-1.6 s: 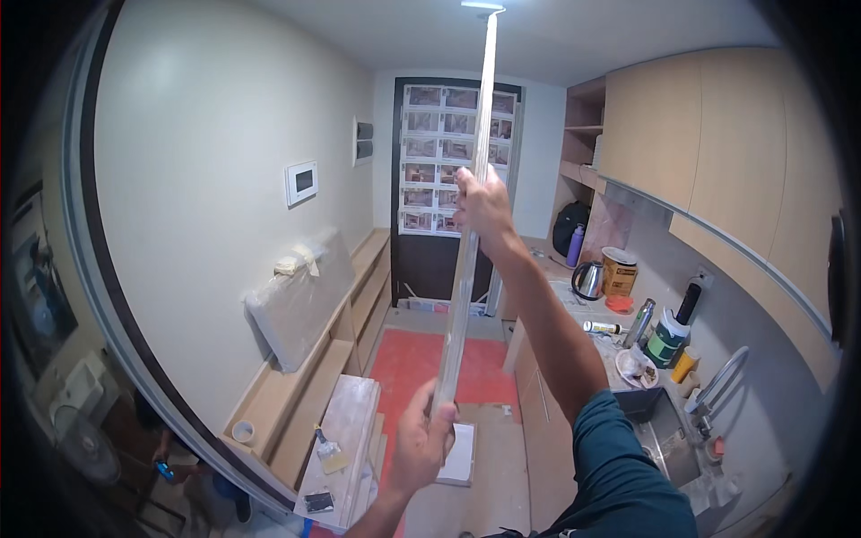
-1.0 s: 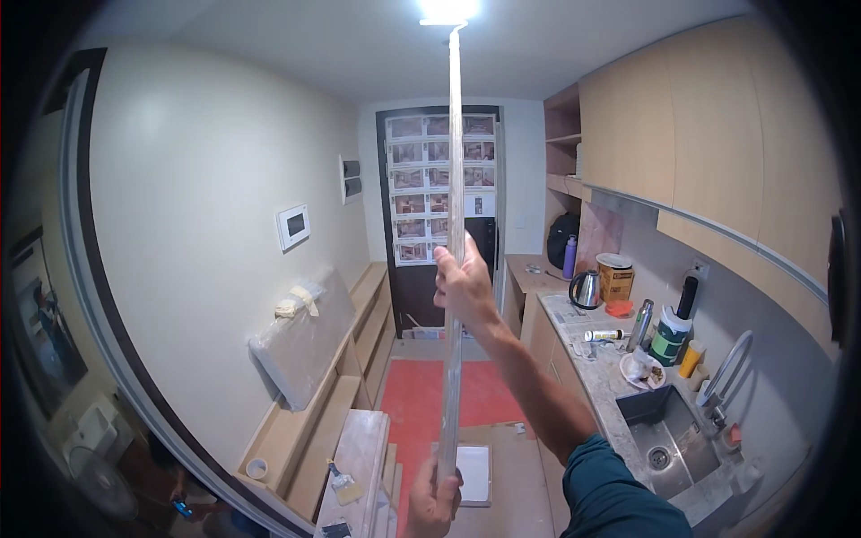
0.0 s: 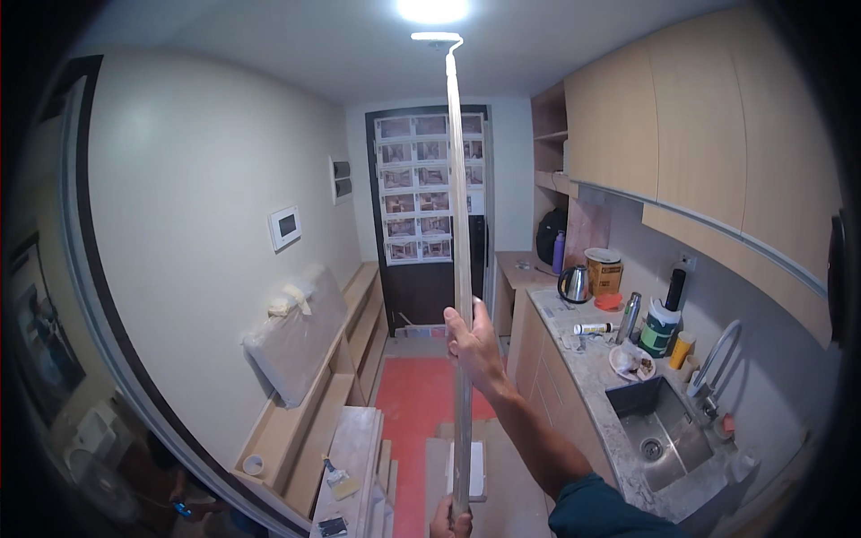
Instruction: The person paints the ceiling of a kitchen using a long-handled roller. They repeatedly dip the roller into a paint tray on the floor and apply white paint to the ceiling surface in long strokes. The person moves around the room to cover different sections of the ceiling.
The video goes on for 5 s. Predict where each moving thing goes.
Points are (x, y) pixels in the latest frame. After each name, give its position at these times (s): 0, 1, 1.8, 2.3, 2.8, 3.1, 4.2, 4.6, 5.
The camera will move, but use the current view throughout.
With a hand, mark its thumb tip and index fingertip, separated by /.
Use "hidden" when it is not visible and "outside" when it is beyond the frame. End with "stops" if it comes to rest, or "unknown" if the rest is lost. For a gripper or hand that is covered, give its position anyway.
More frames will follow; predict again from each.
long-handled paint roller: (463, 269) (462, 267) (413, 287) (417, 286) (430, 263) (405, 268) (414, 279) (515, 288) (550, 253)
left hand: (465, 514)/(465, 507) outside outside outside outside outside outside outside outside
right hand: (451, 307)/(456, 293) (457, 291)/(478, 240) (397, 240)/(438, 199) (397, 264)/(436, 216) (404, 208)/(438, 178) (391, 264)/(423, 219) (393, 258)/(432, 215) (512, 312)/(524, 255) (540, 244)/(542, 203)

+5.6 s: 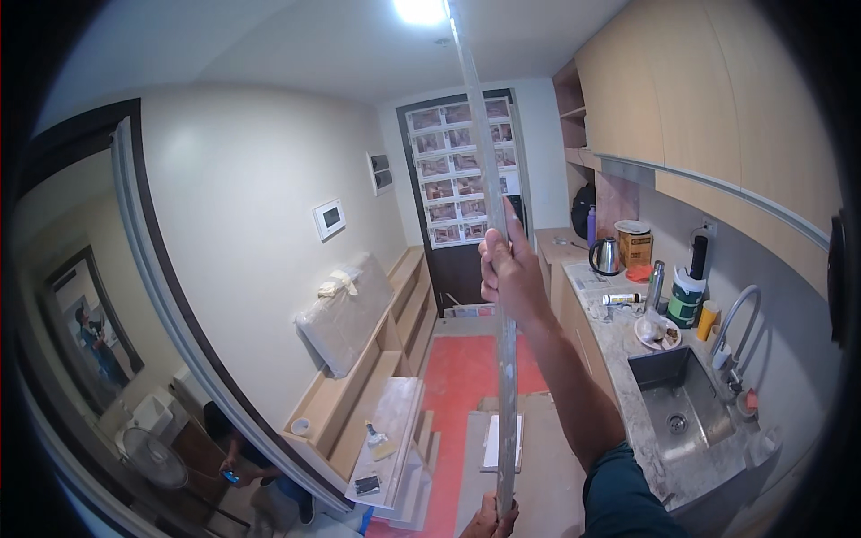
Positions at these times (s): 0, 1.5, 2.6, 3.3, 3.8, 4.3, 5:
long-handled paint roller: (496, 222) (503, 232) (527, 249) (510, 225) (514, 226) (512, 220) (546, 217)
left hand: (505, 510)/(508, 512) (508, 522)/(507, 507) (501, 535)/(505, 525) (501, 503)/(497, 481) (504, 497)/(499, 472) (514, 486)/(508, 460) (537, 500)/(535, 480)
right hand: (491, 237)/(500, 203) (489, 224)/(499, 192) (508, 260)/(525, 220) (501, 211)/(510, 182) (504, 213)/(515, 185) (506, 199)/(516, 177) (535, 231)/(540, 204)

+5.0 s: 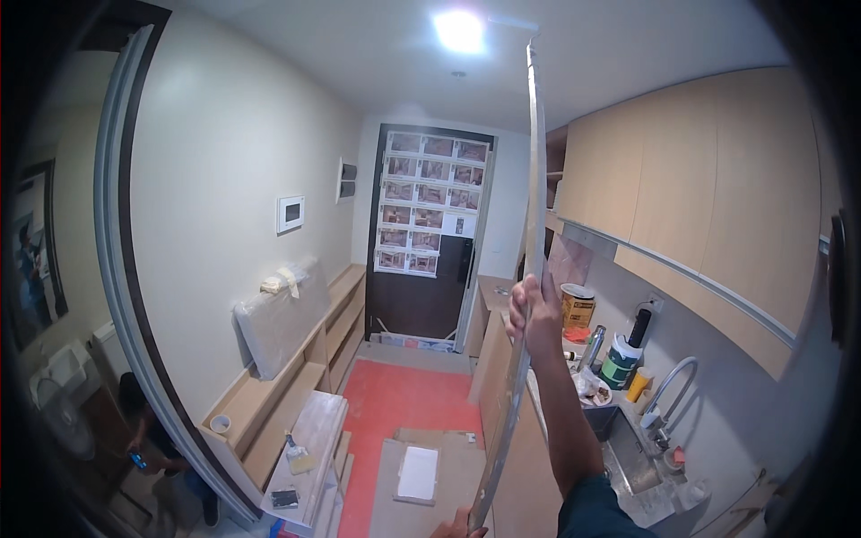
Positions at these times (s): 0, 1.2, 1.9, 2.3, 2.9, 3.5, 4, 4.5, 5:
long-handled paint roller: (534, 266) (536, 347) (387, 281) (396, 265) (386, 317) (428, 528) (421, 535) (423, 496) (424, 510)
left hand: (480, 531)/(477, 512) outside/(393, 536) (423, 350)/(406, 349) (396, 306)/(394, 293) (391, 350)/(397, 340) outside outside (426, 517)/(426, 522) (401, 514)/(399, 519)
right hand: (530, 276)/(534, 253) (478, 477)/(475, 484) (417, 472)/(436, 462) (381, 488)/(388, 471) outside outside outside outside outside

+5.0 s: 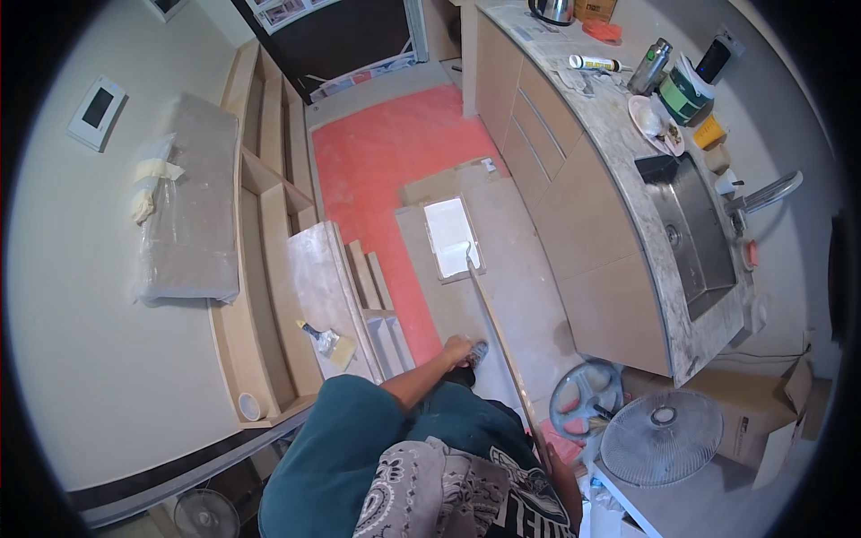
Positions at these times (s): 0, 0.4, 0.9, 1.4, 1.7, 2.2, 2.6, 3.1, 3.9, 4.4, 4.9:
long-handled paint roller: (500, 340) (495, 322) (501, 333) (489, 310) (499, 339) (492, 337) (487, 312) (490, 333) (496, 370) (487, 339) (494, 365)
left hand: (472, 342)/(472, 345) (426, 327)/(421, 328) (436, 336)/(429, 329) (431, 332)/(423, 324) (429, 340)/(420, 333) (433, 335)/(423, 325) (421, 342)/(409, 332) (414, 372)/(399, 363) (407, 408)/(394, 401) (409, 402)/(394, 393) (404, 410)/(390, 401)
right hand: (537, 465)/(545, 441) (526, 441)/(531, 415) (533, 450)/(537, 425) (522, 416)/(525, 391) (532, 465)/(534, 443) (521, 459)/(525, 437) (516, 424)/(521, 400) (518, 438)/(522, 415) (528, 464)/(529, 441) (512, 421)/(516, 399) (518, 451)/(520, 430)

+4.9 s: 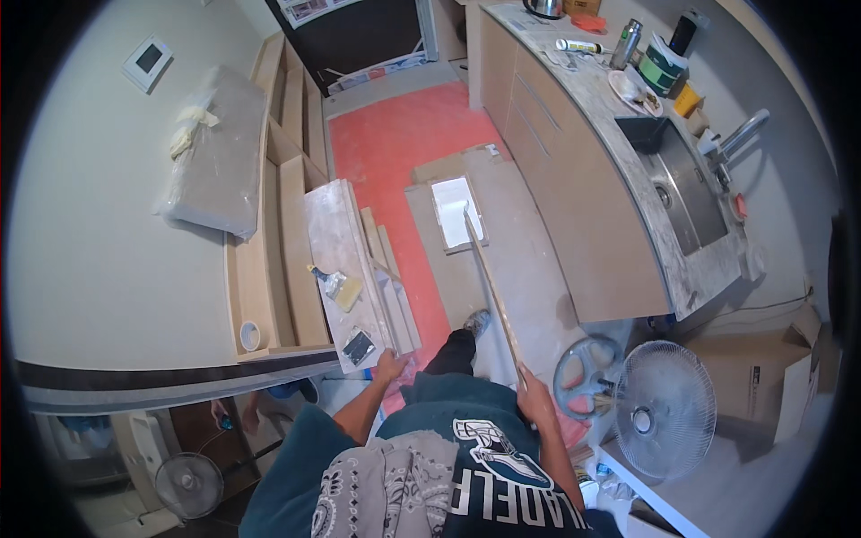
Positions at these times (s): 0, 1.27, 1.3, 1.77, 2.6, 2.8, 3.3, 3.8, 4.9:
long-handled paint roller: (495, 296) (483, 305) (481, 304) (490, 317) (489, 311) (494, 330) (485, 301) (500, 333) (496, 331)
left hand: (407, 359)/(394, 351) (410, 372)/(404, 367) (409, 370)/(403, 365) (407, 363)/(397, 357) (407, 366)/(398, 356) (408, 365)/(399, 357) (405, 369)/(395, 360) (398, 368)/(388, 362) (409, 367)/(400, 361)
right hand: (522, 388)/(523, 367) (504, 415)/(510, 391) (502, 411)/(508, 386) (512, 422)/(521, 396) (502, 421)/(512, 401) (513, 421)/(507, 413) (493, 388)/(503, 365) (521, 432)/(530, 406) (524, 435)/(525, 411)

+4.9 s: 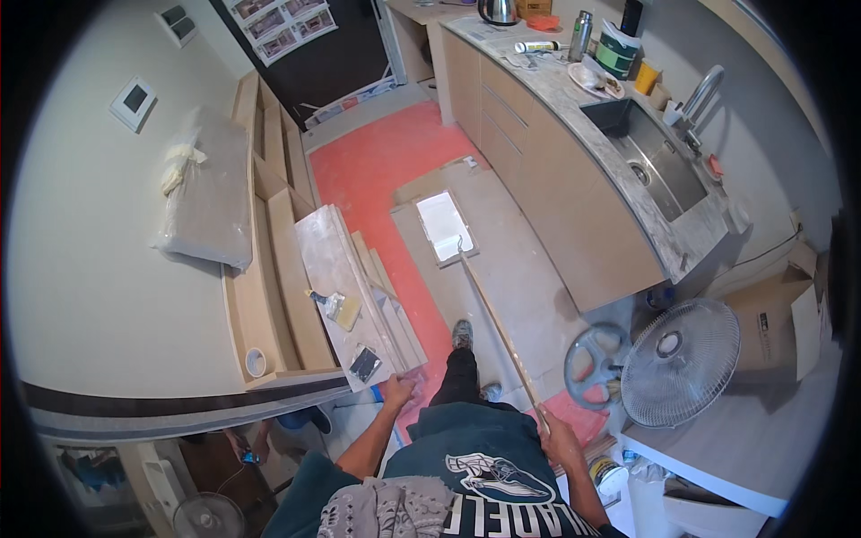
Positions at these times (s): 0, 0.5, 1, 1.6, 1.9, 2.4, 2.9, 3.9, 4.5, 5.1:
long-handled paint roller: (498, 327) (507, 343) (497, 232) (274, 39) outside outside outside outside outside (185, 20)
left hand: (416, 380)/(407, 375) (474, 359)/(471, 354) (502, 279)/(500, 275) (288, 87)/(310, 35) (238, 58)/(249, 0) outside outside outside outside (206, 185)/(241, 124)
right hand: (542, 426)/(539, 402) (545, 426)/(548, 404) (558, 446)/(560, 427) (491, 428)/(503, 378) (474, 424)/(485, 372) (374, 374)/(375, 296) (250, 183)/(268, 109) (237, 102)/(260, 49) (334, 290)/(349, 205) (445, 435)/(451, 388)

